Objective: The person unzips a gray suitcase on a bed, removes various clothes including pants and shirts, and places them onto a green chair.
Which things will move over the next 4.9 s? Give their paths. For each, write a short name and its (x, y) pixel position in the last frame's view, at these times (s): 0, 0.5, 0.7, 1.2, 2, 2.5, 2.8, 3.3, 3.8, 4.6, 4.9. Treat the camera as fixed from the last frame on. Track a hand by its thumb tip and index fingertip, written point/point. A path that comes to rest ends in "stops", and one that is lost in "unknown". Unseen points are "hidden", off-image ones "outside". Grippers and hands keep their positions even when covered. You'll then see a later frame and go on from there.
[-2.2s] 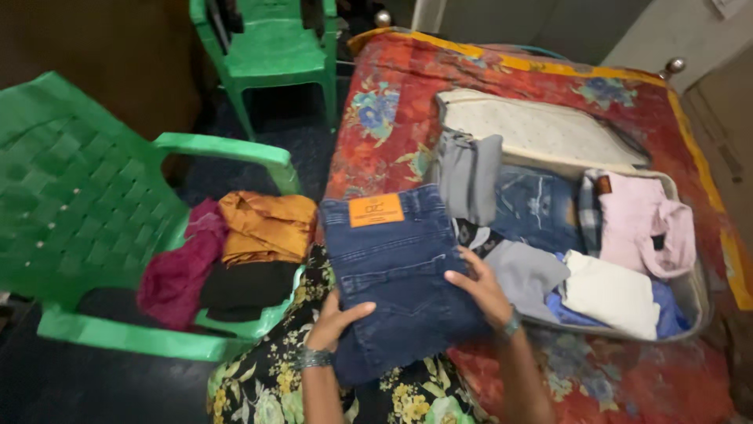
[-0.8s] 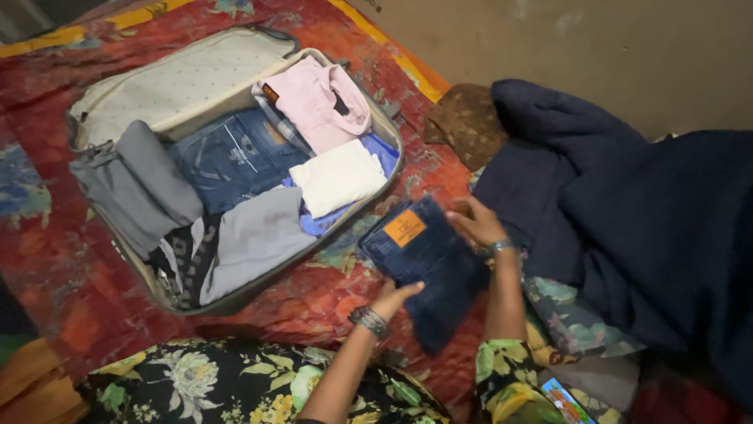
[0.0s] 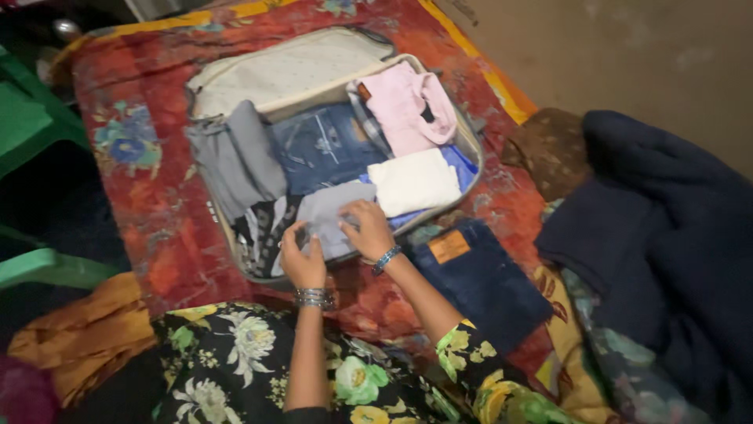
gray folded garment: (238, 159) (238, 159) (238, 157) (237, 163) (261, 209) (296, 224) (319, 221) (279, 221) (257, 209) (263, 208) (213, 222)
left hand: (313, 235)/(303, 222) (294, 223)/(276, 205) (288, 222)/(274, 209) (286, 225)/(279, 210) (237, 257)/(239, 237) (199, 271)/(214, 243) (232, 245)/(248, 230) (245, 242)/(261, 230) (233, 252)/(254, 231) (248, 239)/(253, 231) (207, 257)/(216, 245)
right hand: (341, 225)/(342, 215) (278, 186)/(283, 164) (261, 184)/(283, 161) (255, 164)/(259, 164) (322, 175)/(321, 171) (392, 206)/(383, 194) (404, 195)/(397, 182) (302, 184)/(307, 164) (251, 213)/(239, 185) (260, 271)/(236, 242) (225, 292)/(194, 255)

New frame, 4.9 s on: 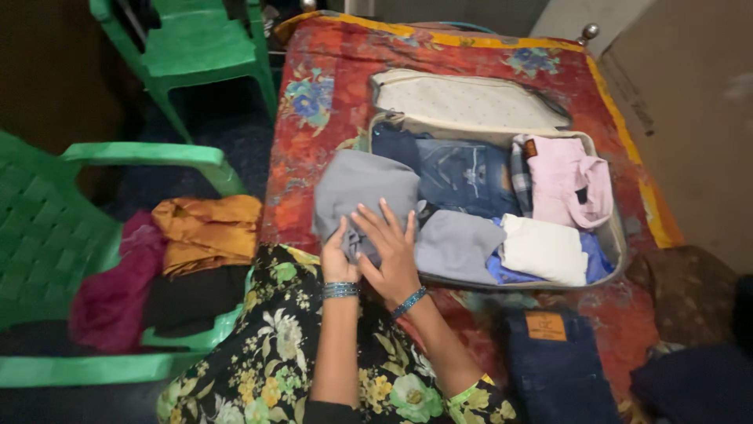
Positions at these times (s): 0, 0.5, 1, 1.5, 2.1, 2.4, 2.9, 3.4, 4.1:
gray folded garment: (365, 194) (232, 271) (181, 228) (200, 225) stops
light gray garment with black waistband: (455, 245) (455, 245) (455, 245) (455, 245) (455, 245) (455, 245) (433, 235) stops
left hand: (341, 219)/(352, 213) (211, 275)/(219, 267) (174, 242)/(180, 231) (309, 234)/(305, 221) (414, 237)/(386, 202) (402, 236)/(383, 205) (397, 209)/(390, 191) (398, 210)/(375, 185) (395, 221)/(373, 208)
right hand: (360, 256)/(357, 214) (272, 260)/(250, 238) (224, 213)/(201, 199) (304, 224)/(297, 208) (430, 220)/(438, 189) (424, 262)/(430, 220) (413, 265)/(415, 229) (415, 271)/(421, 236) (422, 265)/(417, 241)

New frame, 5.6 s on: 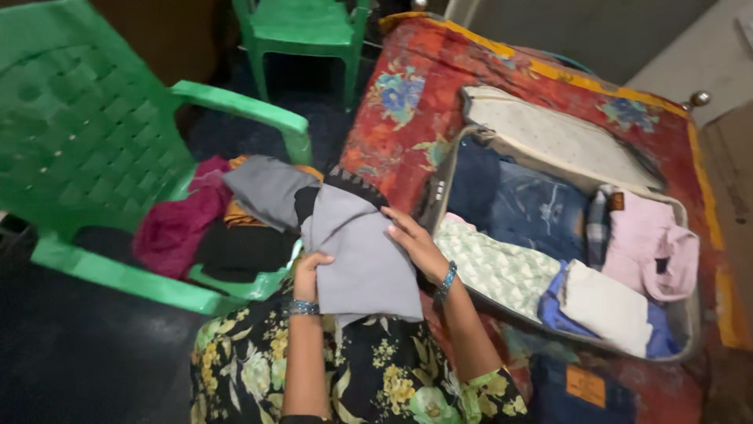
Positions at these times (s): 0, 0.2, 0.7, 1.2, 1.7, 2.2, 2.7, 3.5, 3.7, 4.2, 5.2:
light gray garment with black waistband: (359, 250) (334, 256) (273, 255) (238, 241) (238, 249) stops
green and white patterned garment: (497, 265) (497, 265) (497, 265) (497, 265) (497, 265) (497, 265) (497, 265) (496, 267) (500, 271) (501, 257) (512, 244)
left hand: (327, 260)/(333, 249) (304, 273)/(310, 267) (257, 269)/(248, 257) (258, 268)/(214, 254) (331, 236)/(326, 225) (457, 254)/(461, 233) (457, 288)/(464, 242) (453, 281)/(459, 267) (458, 273)/(468, 259) (483, 264)/(456, 213) (480, 290)/(474, 244)
right hand: (388, 233)/(384, 213) (354, 222)/(351, 196) (296, 257)/(287, 222) (277, 251)/(269, 225) (327, 238)/(322, 219) (464, 248)/(466, 228) (467, 296)/(477, 262) (460, 290)/(469, 272) (463, 278)/(472, 267) (503, 269)/(518, 261) (522, 271)/(531, 264)

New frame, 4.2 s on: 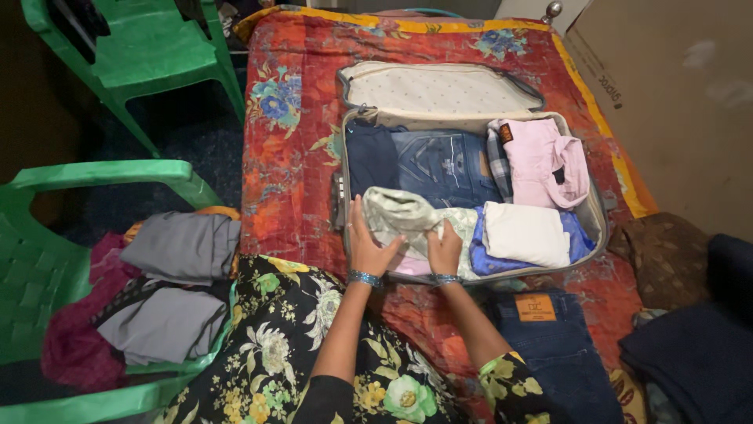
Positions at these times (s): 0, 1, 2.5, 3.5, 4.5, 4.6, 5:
green and white patterned garment: (414, 224) (413, 210) (212, 260) (172, 248) stops
left hand: (402, 236)/(357, 198) (412, 260)/(391, 219) (202, 275)/(211, 258) (260, 235)/(247, 225) (401, 244)/(380, 208) (402, 248)/(384, 211) (402, 258)/(390, 218)
right hand: (427, 230)/(439, 216) (437, 230)/(441, 219) (253, 252)/(251, 243) (252, 235)/(259, 216) (404, 219)/(416, 187) (401, 218)/(421, 182) (416, 206)/(426, 191)

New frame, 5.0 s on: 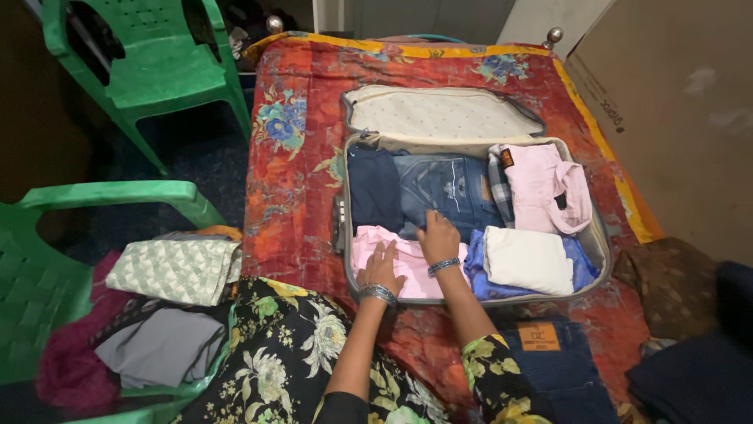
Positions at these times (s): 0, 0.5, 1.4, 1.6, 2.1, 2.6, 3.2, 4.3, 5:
left hand: (404, 282)/(392, 240) (405, 282)/(394, 241) (403, 279)/(392, 241) (403, 279)/(391, 241) (405, 280)/(396, 252) (404, 283)/(395, 258) (403, 285)/(395, 259) (407, 287)/(395, 257) (404, 286)/(389, 246)
right hand: (418, 229)/(428, 214) (435, 212)/(446, 210) (484, 216)/(475, 225) (451, 216)/(456, 216) (423, 230)/(443, 212) (423, 233)/(440, 211) (423, 232)/(440, 211) (441, 229)/(448, 210) (452, 216)/(462, 200)

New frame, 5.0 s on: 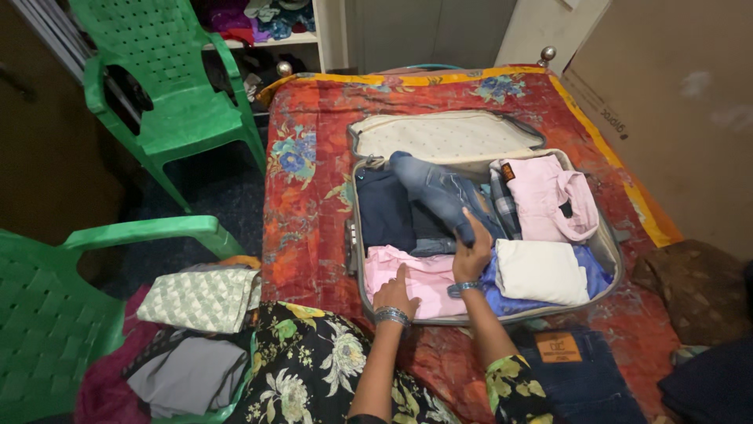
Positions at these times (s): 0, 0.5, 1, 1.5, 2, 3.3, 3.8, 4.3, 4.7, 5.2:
faded blue jeans with tan patch: (445, 196) (433, 197) (423, 218) (413, 250) (411, 257) (434, 258) (507, 287) (597, 399) outside outside
left hand: (419, 302)/(401, 263) (419, 298)/(398, 259) (419, 291)/(394, 252) (405, 280)/(398, 276) (406, 284)/(401, 278) (407, 291)/(402, 280) (429, 284)/(428, 277) (553, 391)/(545, 373) outside/(570, 413) outside/(571, 405)
right hand: (458, 229)/(467, 213) (444, 223)/(452, 204) (447, 259)/(431, 229) (419, 311)/(417, 290) (461, 292)/(482, 278) (485, 283)/(471, 278) (566, 309)/(554, 297) (641, 361)/(633, 343) (628, 403)/(660, 376) (622, 398)/(648, 366)

